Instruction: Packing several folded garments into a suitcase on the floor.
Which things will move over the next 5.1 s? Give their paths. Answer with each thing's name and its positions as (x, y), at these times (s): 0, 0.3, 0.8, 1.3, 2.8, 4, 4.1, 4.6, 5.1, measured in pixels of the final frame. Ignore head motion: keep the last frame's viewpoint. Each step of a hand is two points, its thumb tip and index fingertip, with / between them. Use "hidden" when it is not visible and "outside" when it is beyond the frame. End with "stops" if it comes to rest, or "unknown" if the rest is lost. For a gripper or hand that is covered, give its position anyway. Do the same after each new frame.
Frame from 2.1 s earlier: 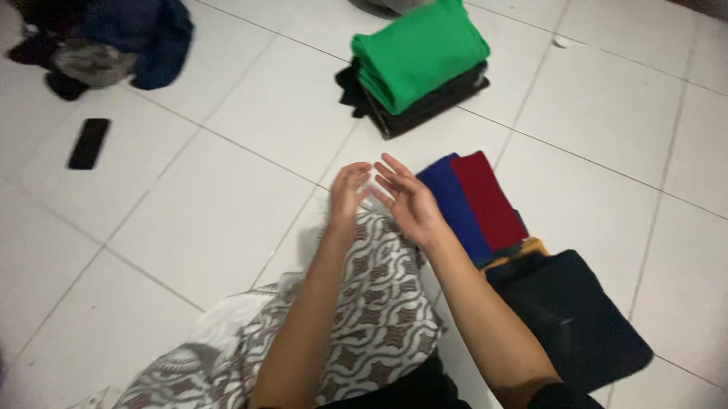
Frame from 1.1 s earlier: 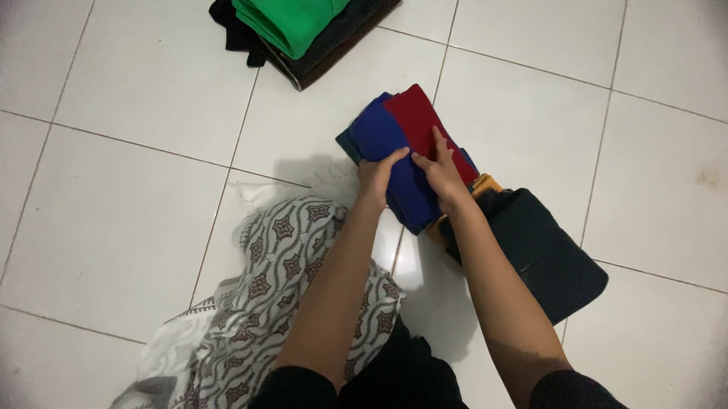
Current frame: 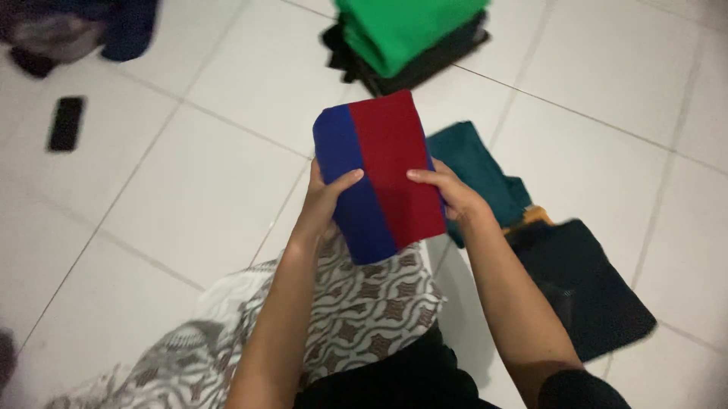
red and blue folded garment: (379, 174) (228, 238) outside outside outside stops
teal folded garment: (478, 176) (478, 176) (478, 176) (478, 176) (478, 176) (478, 176) (478, 176) (486, 213) (427, 190)
left hand: (360, 174)/(336, 146) (138, 237)/(139, 203) outside outside outside (460, 222)/(447, 208) (469, 236)/(453, 222) (488, 234)/(467, 215) (401, 208)/(402, 178)
right hand: (414, 169)/(401, 158) (291, 208)/(282, 190) (118, 364)/(119, 343) outside outside (545, 210)/(519, 203) (554, 211)/(538, 208) (508, 226)/(539, 210) (465, 187)/(451, 173)

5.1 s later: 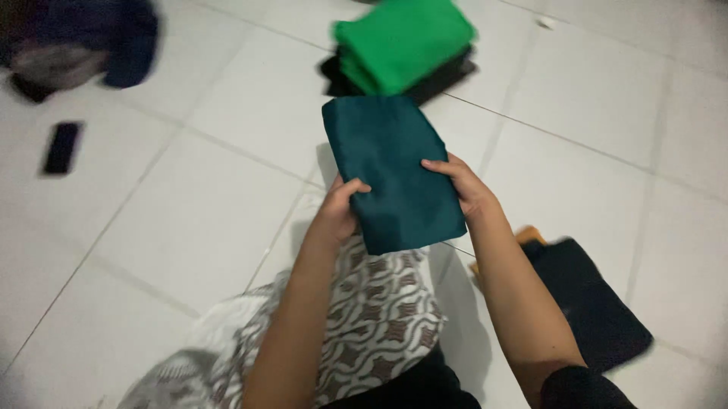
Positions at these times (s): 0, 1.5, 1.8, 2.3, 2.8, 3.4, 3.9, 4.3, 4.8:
teal folded garment: (392, 173) outside outside hidden hidden hidden hidden hidden hidden
black folded garment: (586, 307) (586, 307) (586, 307) (586, 307) (586, 307) (577, 323) (596, 332) (591, 334) (609, 347)
left hand: (365, 186)/(367, 160) outside outside (119, 325)/(132, 304) (429, 219)/(438, 213) (607, 290)/(578, 261) (641, 311)/(590, 279) (617, 307)/(561, 274) (649, 327)/(586, 293)
right hand: (425, 161)/(413, 153) outside outside (170, 294)/(152, 294) (489, 224)/(463, 210) (695, 333)/(687, 311) (672, 380)/(702, 398) (691, 388)/(672, 396) (700, 399)/(647, 395)

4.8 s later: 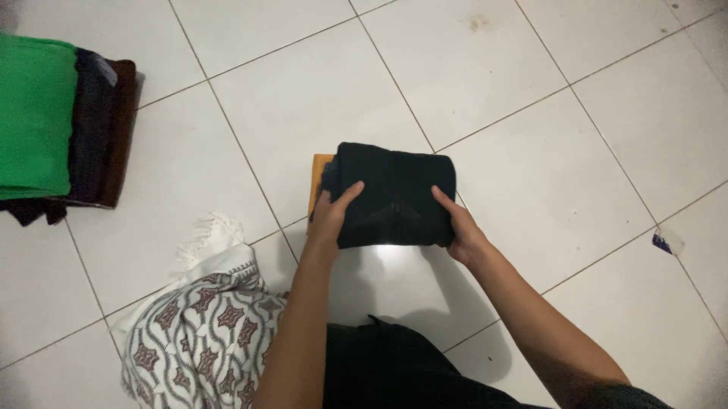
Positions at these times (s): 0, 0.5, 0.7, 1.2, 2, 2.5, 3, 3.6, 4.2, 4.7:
black folded garment: (394, 197) (301, 201) (176, 290) outside outside outside outside stops
folded blue jeans: (328, 178) (328, 178) (328, 178) (328, 178) (328, 178) (328, 178) (328, 178) (328, 178) (328, 178) (381, 214)
left hand: (363, 185)/(334, 189) (228, 233)/(220, 208) (68, 385)/(69, 336) outside outside outside outside outside (291, 240)/(296, 229) (341, 222)/(326, 213)
right hand: (435, 188)/(433, 204) (338, 193)/(349, 182) (207, 259)/(228, 232) outside unknown

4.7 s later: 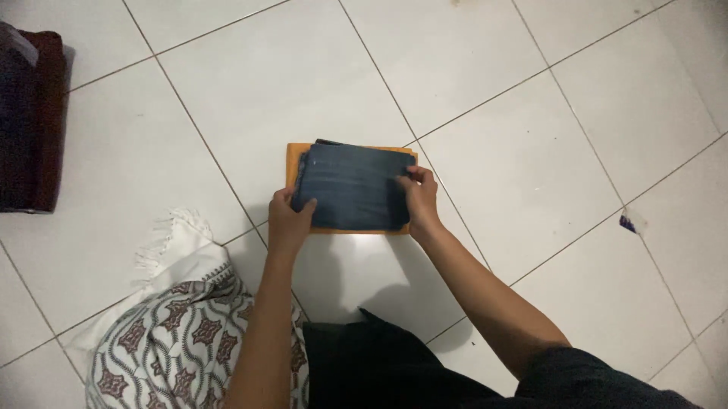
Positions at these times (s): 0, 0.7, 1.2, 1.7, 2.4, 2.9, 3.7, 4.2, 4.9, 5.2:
folded blue jeans: (355, 187) (347, 217) outside outside outside outside outside hidden hidden hidden
left hand: (312, 198)/(295, 188) (326, 223)/(311, 209) outside outside outside outside outside outside outside/(76, 382) (53, 336)/(70, 317)
right hand: (400, 179)/(408, 169) (386, 201)/(396, 184) (187, 316)/(178, 277) outside outside outside outside outside (178, 315)/(153, 313) (144, 238)/(144, 228)

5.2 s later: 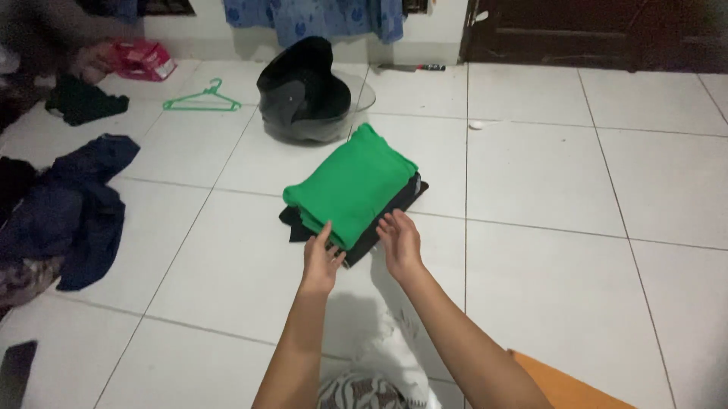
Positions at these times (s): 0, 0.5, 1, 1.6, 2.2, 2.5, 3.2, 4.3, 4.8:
green folded garment: (353, 185) (354, 197) (292, 292) outside outside outside outside hidden hidden
orange folded garment: (563, 386) (563, 386) (563, 386) (563, 386) (563, 386) (563, 386) (563, 386) (563, 386) outside
left hand: (326, 223)/(326, 225) (341, 220)/(328, 222) (254, 346)/(268, 327) outside outside unknown
right hand: (399, 212)/(394, 209) (376, 193)/(375, 194) (333, 269)/(321, 263) outside outside outside outside outside/(624, 403) outside

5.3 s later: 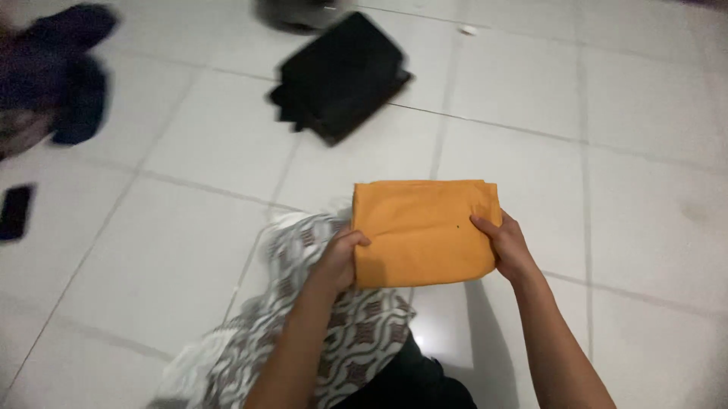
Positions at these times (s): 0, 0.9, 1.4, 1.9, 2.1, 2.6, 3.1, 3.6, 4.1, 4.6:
orange folded garment: (424, 232) outside hidden hidden outside outside hidden hidden hidden hidden
stack of black and brown folded garments: (339, 77) (339, 77) (339, 77) (339, 77) (339, 77) (339, 77) (339, 77) (339, 77) (368, 114) (308, 174)
left hand: (365, 239)/(373, 217) outside outside unknown
right hand: (474, 215)/(474, 208) outside outside outside outside outside (253, 265)/(241, 264) (356, 170)/(358, 177) (350, 148)/(371, 156) (285, 214)/(305, 219)

